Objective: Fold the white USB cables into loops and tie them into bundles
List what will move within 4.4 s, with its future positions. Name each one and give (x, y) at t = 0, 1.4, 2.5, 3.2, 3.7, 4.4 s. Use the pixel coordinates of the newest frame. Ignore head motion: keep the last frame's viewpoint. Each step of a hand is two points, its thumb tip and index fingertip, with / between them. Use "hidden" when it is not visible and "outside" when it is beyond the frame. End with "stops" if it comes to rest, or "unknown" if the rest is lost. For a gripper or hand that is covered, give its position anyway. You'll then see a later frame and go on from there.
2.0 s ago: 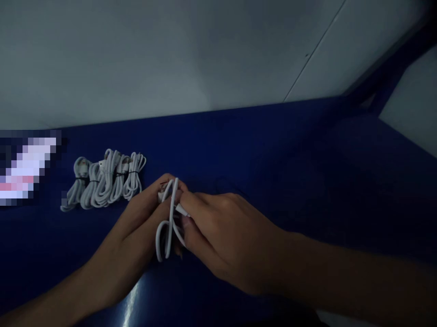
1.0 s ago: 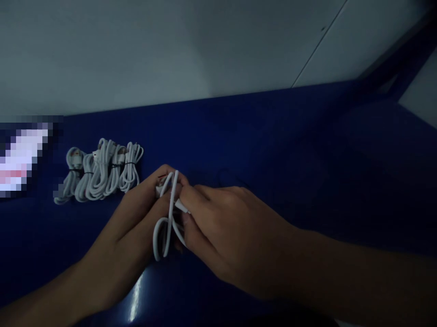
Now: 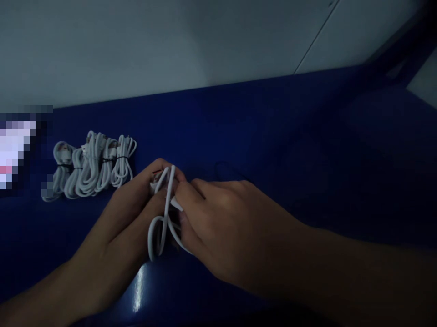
left hand: (185, 186)/(178, 212) (186, 185)/(178, 212) (187, 188)/(187, 206) (189, 186)/(186, 209) (190, 187)/(189, 206) (190, 185)/(183, 212)
right hand: (182, 216)/(168, 184) (183, 217)/(171, 193) (190, 208)/(178, 193) (190, 206)/(181, 199) (191, 207)/(183, 199) (191, 207)/(188, 208)

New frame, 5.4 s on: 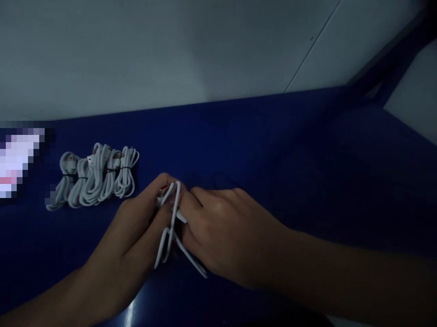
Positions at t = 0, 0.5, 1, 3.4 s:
white USB cable: (173, 228) (172, 228) (155, 226) (168, 214)
left hand: (190, 199)/(181, 222) (187, 204)/(178, 222) (177, 191)/(172, 208) (174, 186)/(190, 166)
right hand: (187, 222)/(182, 211) (180, 218)/(179, 214) (164, 206)/(176, 241) (190, 174)/(172, 216)

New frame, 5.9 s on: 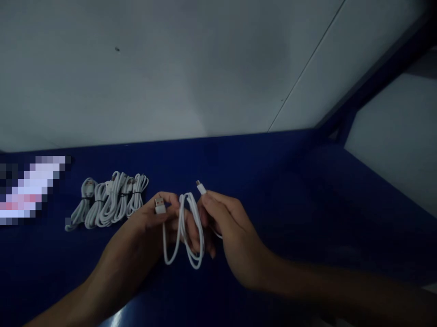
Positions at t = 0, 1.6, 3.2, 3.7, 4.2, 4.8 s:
white USB cable: (186, 229) (185, 207) (185, 227) (190, 232) (186, 229) (184, 246)
left hand: (177, 207)/(185, 214) (164, 188)/(180, 183) (175, 201)/(201, 195) (184, 210)/(205, 206) (185, 202)/(203, 205) (184, 215)/(204, 225)
right hand: (198, 193)/(203, 230) (213, 181)/(199, 218) (188, 204)/(183, 230) (196, 191)/(193, 227) (189, 203)/(193, 226) (170, 257)/(171, 301)

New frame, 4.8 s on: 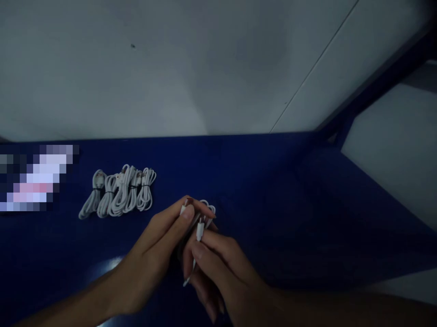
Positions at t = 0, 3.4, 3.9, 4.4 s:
white USB cable: (197, 232) (178, 239) (182, 236) (187, 216)
left hand: (197, 205)/(214, 215) (183, 193)/(203, 211) (185, 194)/(201, 204) (185, 192)/(201, 188)

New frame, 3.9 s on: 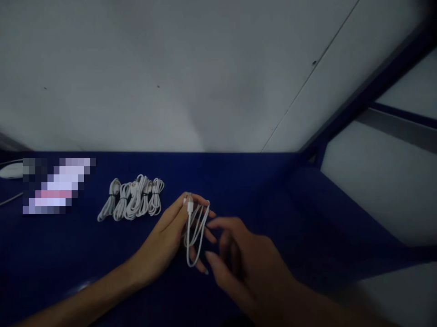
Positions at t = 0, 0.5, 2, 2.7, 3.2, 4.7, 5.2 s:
white USB cable: (195, 231) (197, 216) (204, 208) stops
left hand: (199, 197)/(209, 207) (197, 197)/(208, 196) (196, 194)/(204, 186) (200, 194)/(210, 190) (201, 195)/(211, 190) (201, 195)/(211, 188) (199, 193)/(211, 192)
right hand: (206, 263)/(202, 241) (202, 206)/(200, 207) (212, 184)/(214, 206) stops

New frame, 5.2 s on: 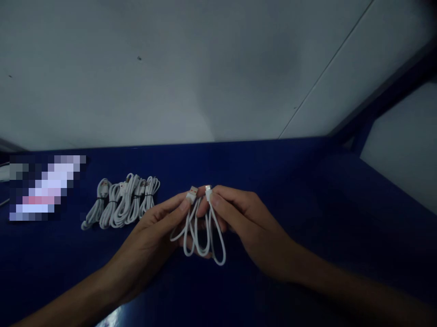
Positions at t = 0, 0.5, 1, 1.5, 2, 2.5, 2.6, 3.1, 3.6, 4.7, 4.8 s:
white USB cable: (201, 227) (198, 228) (197, 230) (196, 232) (196, 226) (197, 230) (197, 230) (199, 231) (202, 235) stops
left hand: (193, 199)/(210, 195) (189, 200)/(207, 198) (189, 200)/(207, 210) (198, 208)/(205, 221) (194, 211)/(199, 215) (196, 215)/(197, 216) (195, 216)/(197, 216) (194, 218)/(200, 215) (195, 221)/(199, 225) (197, 224)/(200, 222) (197, 222)/(200, 218)
right hand: (208, 193)/(210, 225) (211, 185)/(217, 211) (212, 187)/(207, 210) (205, 197)/(198, 219) (200, 206)/(200, 229) (198, 213)/(197, 233) (198, 213)/(198, 234) (200, 215)/(198, 235) (199, 214)/(205, 238) stops

